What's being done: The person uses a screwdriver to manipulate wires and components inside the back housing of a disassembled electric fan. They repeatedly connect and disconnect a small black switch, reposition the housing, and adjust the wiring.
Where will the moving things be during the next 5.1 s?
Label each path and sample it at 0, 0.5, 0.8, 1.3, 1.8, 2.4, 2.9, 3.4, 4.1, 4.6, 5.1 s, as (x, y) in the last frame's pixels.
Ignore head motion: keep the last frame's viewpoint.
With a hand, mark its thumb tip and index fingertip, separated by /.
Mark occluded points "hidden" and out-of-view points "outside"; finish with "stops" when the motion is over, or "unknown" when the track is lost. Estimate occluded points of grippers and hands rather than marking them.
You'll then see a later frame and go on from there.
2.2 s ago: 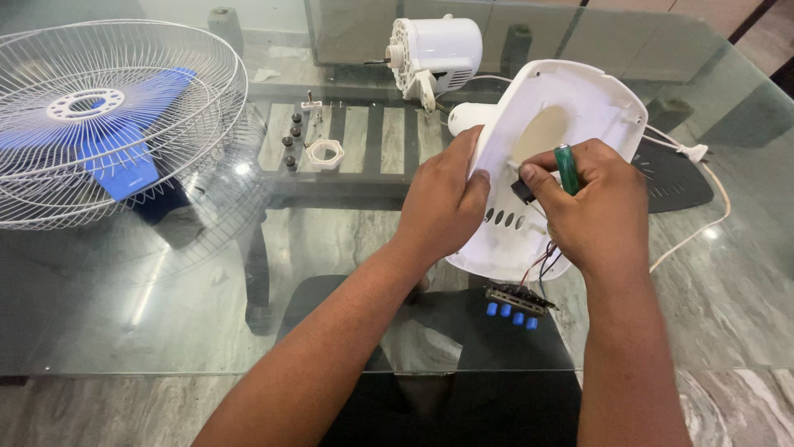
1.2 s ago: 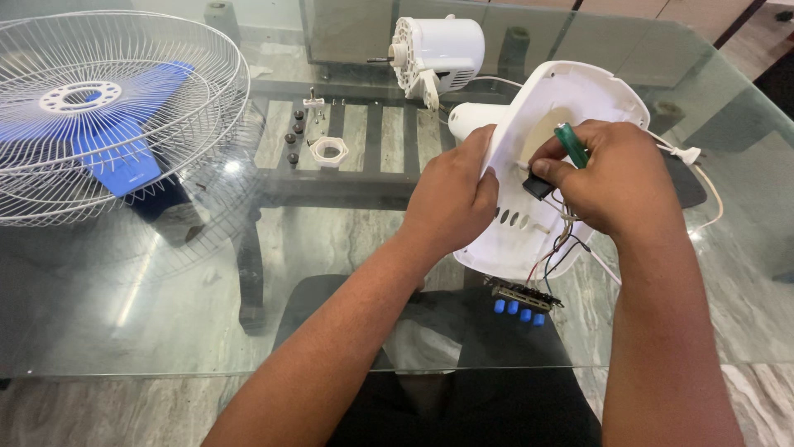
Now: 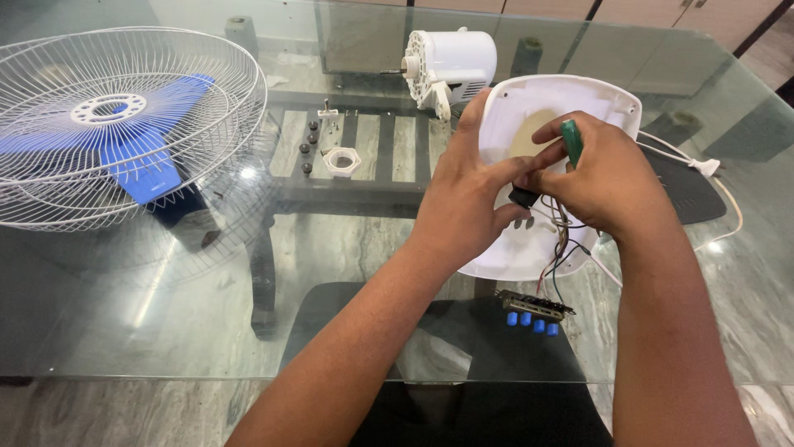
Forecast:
green-handled screwdriver: (573, 145) (573, 149) (582, 151) (676, 232) (572, 221) (582, 214) stops
left hand: (521, 219)/(537, 161) (520, 219)/(525, 168) (524, 216)/(525, 175) stops
right hand: (525, 182)/(542, 144) (522, 183)/(538, 143) (527, 182)/(549, 143) (723, 202)/(646, 191) (551, 214)/(566, 201) (559, 207)/(575, 196) (556, 208)/(569, 197) (553, 197)/(575, 193) (564, 210)/(583, 204) (569, 214)/(583, 203) (568, 217)/(583, 204)

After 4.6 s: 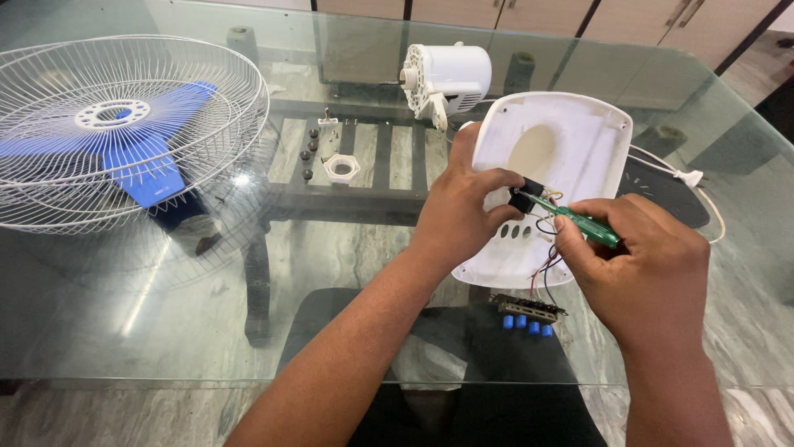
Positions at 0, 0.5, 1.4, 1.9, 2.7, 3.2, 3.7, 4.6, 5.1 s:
right hand: (561, 220)/(574, 210) (560, 223)/(574, 211) (559, 225)/(574, 211) (560, 225)/(575, 210) (563, 223)/(580, 220) (558, 229)/(580, 223) (558, 234)/(583, 220) (559, 229)/(577, 225) (556, 229)/(577, 227)

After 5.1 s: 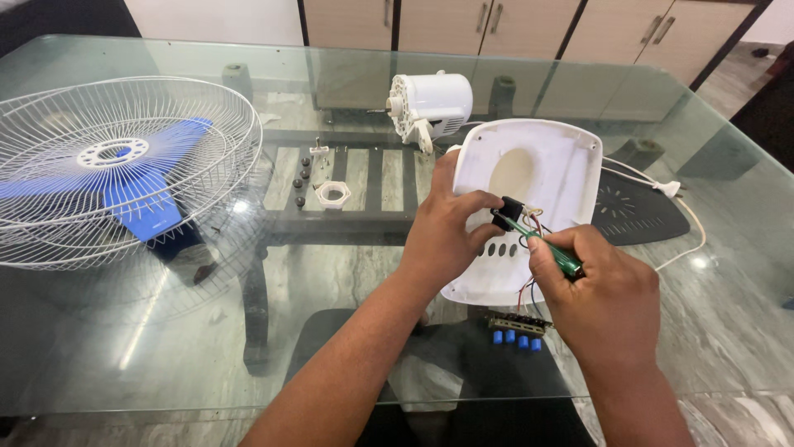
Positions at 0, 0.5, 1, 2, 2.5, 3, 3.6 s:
left hand: (503, 231)/(495, 204) (503, 228)/(494, 199) (503, 227)/(496, 198) (484, 215)/(498, 199) (477, 216)/(494, 199) stops
right hand: (532, 245)/(551, 242) (535, 251)/(557, 240) (542, 252)/(564, 235) (546, 246)/(561, 231) (545, 242)/(556, 224) (541, 243)/(550, 225) (532, 246)/(534, 225)

